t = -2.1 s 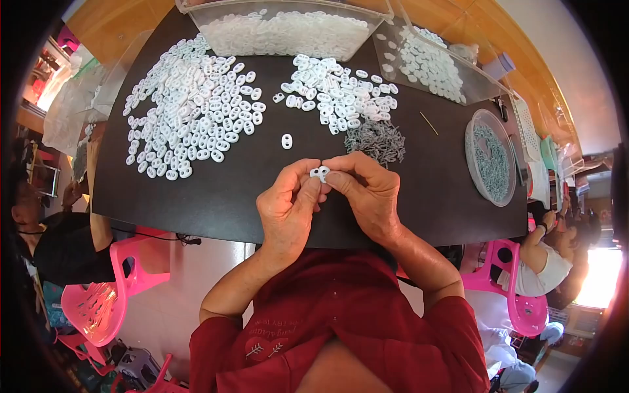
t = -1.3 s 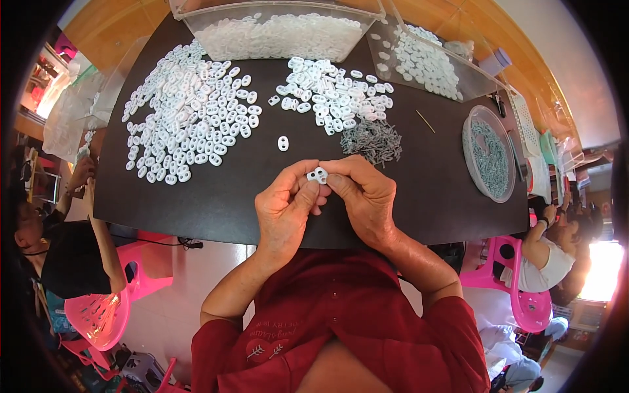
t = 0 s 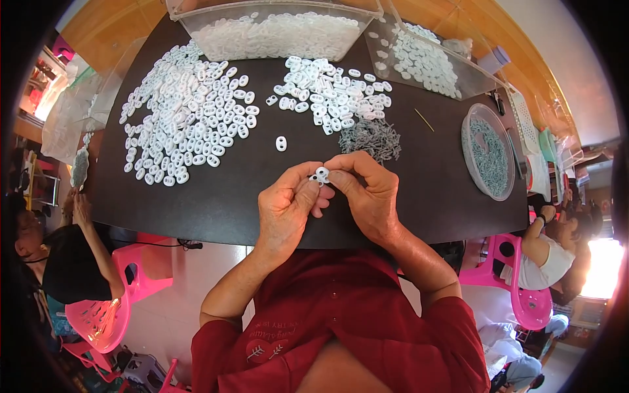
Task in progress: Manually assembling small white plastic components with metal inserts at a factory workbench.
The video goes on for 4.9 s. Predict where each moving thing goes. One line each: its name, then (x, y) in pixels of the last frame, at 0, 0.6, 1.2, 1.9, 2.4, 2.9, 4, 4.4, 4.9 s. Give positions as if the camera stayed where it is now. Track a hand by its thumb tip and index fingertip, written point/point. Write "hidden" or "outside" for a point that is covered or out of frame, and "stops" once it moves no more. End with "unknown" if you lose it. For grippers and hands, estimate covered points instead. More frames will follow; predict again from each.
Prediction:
white oval two-hole cord lock shell: (322, 174) (318, 171) (320, 172) (323, 172) (326, 175) (326, 174) (330, 174) (331, 178) (339, 189)
small white cord lock plunger: (314, 179) (312, 174) (317, 178) (317, 177) (319, 181) (321, 179) (326, 180) (327, 182) (336, 193)
left hand: (314, 182)/(321, 166) (309, 174)/(322, 161) (311, 174)/(324, 166) (310, 176)/(321, 164) (324, 191)/(321, 161) (323, 189)/(320, 160) (325, 189)/(324, 164) (326, 190)/(324, 168) (334, 196)/(331, 176)
right hand: (334, 174)/(329, 169) (324, 190)/(322, 164) (326, 182)/(324, 163) (331, 183)/(326, 166) (328, 184)/(322, 166) (328, 190)/(329, 167) (331, 186)/(336, 165) (331, 189)/(337, 167) (336, 196)/(348, 178)

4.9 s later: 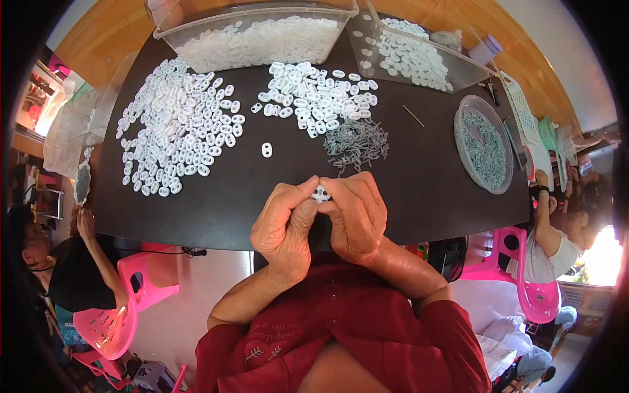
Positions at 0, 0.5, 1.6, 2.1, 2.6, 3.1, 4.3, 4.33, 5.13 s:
white oval two-hole cord lock shell: (321, 193) (338, 203) (401, 152) (427, 55) hidden hidden hidden hidden hidden
left hand: (316, 200)/(312, 180) (336, 213)/(331, 194) (271, 194)/(268, 182) (257, 151)/(252, 139) (287, 138)/(292, 128) (295, 130)/(297, 122) (309, 170)/(311, 169) (309, 171)/(311, 169) (316, 188)/(317, 186)
right hand: (321, 199)/(328, 182) (332, 205)/(343, 196) (407, 155)/(408, 145) (429, 60)/(430, 50) (359, 174)/(345, 169) (366, 177)/(354, 170) (339, 174)/(336, 167) (338, 174)/(336, 168) (327, 186)/(327, 171)

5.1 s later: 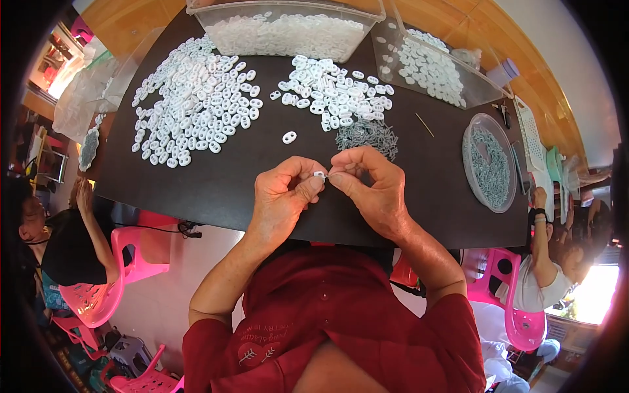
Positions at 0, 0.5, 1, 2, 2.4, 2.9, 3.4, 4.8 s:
white oval two-hole cord lock shell: (289, 138) (289, 138) (289, 138) (289, 138) (289, 138) (289, 138) (288, 140) (328, 180)
small white cord lock plunger: (319, 175) (318, 177) (316, 180) (310, 183) (306, 182) (300, 178) (279, 173) (316, 195)
small gray metal spring: (327, 177) (325, 180) (322, 182) (316, 184) (312, 183) (307, 177) (286, 169) (322, 190)
left hand: (323, 176)/(325, 175) (323, 179)/(323, 177) (319, 183)/(318, 180) (313, 186)/(313, 182) (310, 185)/(311, 178) (300, 180)/(303, 176) (279, 173)/(284, 167) (317, 198)/(321, 179)
right hand: (334, 177)/(336, 162) (331, 180)/(332, 166) (326, 183)/(328, 170) (324, 183)/(323, 172) (319, 184)/(316, 179) (316, 177)/(314, 171) (302, 139)/(290, 131) (334, 164)/(326, 174)

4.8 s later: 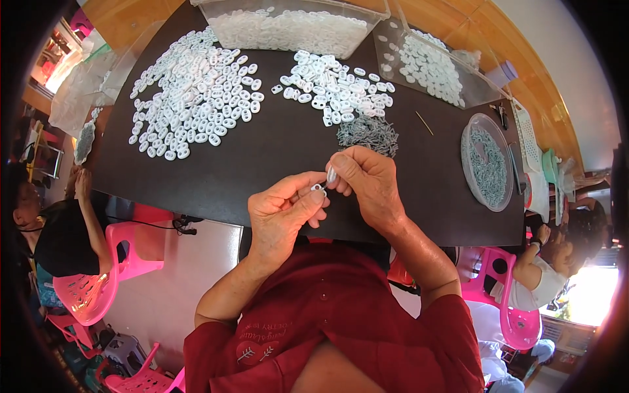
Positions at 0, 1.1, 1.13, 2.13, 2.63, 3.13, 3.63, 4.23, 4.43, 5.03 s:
white oval two-hole cord lock shell: (331, 175) (316, 173) (316, 173) (312, 178) (308, 178) (309, 177) (311, 181) (314, 183) (315, 184) (322, 183)
small white cord lock plunger: (317, 190) (306, 185) (306, 185) (305, 183) (301, 183) (307, 184) (310, 187) (311, 189) (312, 189) (321, 191)
left hand: (319, 193)/(323, 174) (309, 189)/(307, 165) (310, 189)/(307, 164) (308, 187)/(306, 166) (306, 187)/(305, 167) (303, 185)/(305, 164) (302, 185)/(305, 168) (307, 190)/(312, 173) (309, 191)/(312, 173) (314, 187)/(318, 173)
right hand: (336, 159)/(328, 169) (325, 172)/(320, 167) (325, 172)/(320, 167) (325, 179)/(316, 172) (321, 180)/(313, 174) (318, 194)/(314, 173) (317, 190)/(315, 170) (321, 193)/(320, 175) (321, 194)/(321, 176) (326, 195)/(328, 175)

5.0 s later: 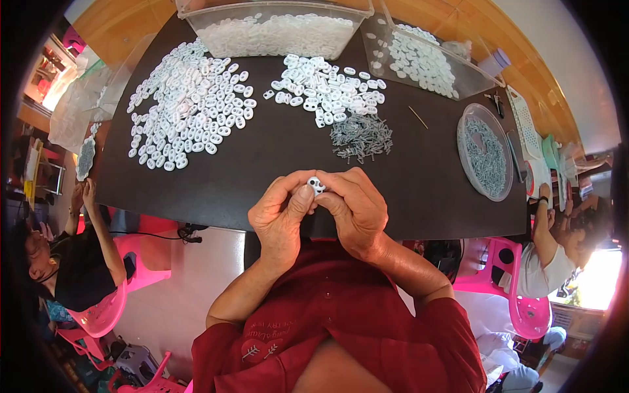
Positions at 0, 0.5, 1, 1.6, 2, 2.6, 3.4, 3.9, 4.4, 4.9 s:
white oval two-hole cord lock shell: (316, 184) (322, 180) (328, 176) (322, 171) (321, 169) (308, 166) (317, 167) stops
small white cord lock plunger: (316, 192) (322, 188) (329, 189) (310, 176) (318, 183) (308, 183) (314, 183) stops
thin yellowish pick: (419, 117) (419, 117) (419, 117) (419, 117) (419, 117) (419, 117) (415, 116) (362, 161) (335, 177) (331, 177)
left hand: (310, 188)/(313, 174) (314, 185)/(317, 170) (324, 186)/(321, 166) (305, 169)/(309, 161) (318, 172)/(322, 160) (308, 164)/(310, 164) (316, 167)/(318, 166) stops
right hand: (322, 195)/(322, 176) (330, 189)/(330, 170) (339, 182)/(338, 169) (337, 169)/(331, 161) (335, 162)/(328, 162) (386, 141)/(385, 134) (419, 122)/(422, 121) (371, 164)/(370, 163) (346, 187)/(343, 175) (343, 185)/(338, 176)

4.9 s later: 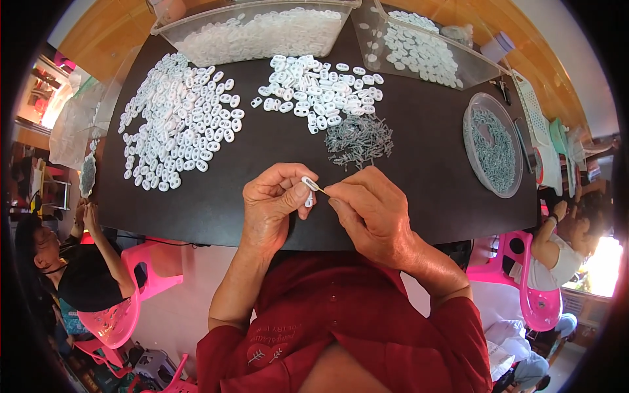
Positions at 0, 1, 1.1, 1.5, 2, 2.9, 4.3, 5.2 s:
white oval two-hole cord lock shell: (310, 184) (308, 183) (310, 183) (310, 184) (306, 184) (309, 187) (300, 163) (301, 178)
small white cord lock plunger: (310, 199) (308, 200) (310, 200) (310, 200) (307, 202) (310, 204) hidden (293, 195)
thin yellowish pick: (325, 193) (320, 193) (321, 192) (322, 194) (320, 196) (318, 197) (348, 178) (321, 189)
left hand: (307, 185)/(311, 174) (302, 184)/(311, 177) (303, 183)/(312, 177) (303, 183)/(311, 178) (298, 185)/(307, 177) (301, 187)/(311, 180) (294, 163)/(296, 160) (302, 176)/(301, 178)
right hand: (339, 198)/(332, 191) (329, 194)/(328, 191) (330, 195)/(330, 192) (333, 199)/(329, 197) (332, 201)/(329, 199) (328, 199)/(324, 195) (360, 187)/(359, 183) (336, 196)/(331, 190)

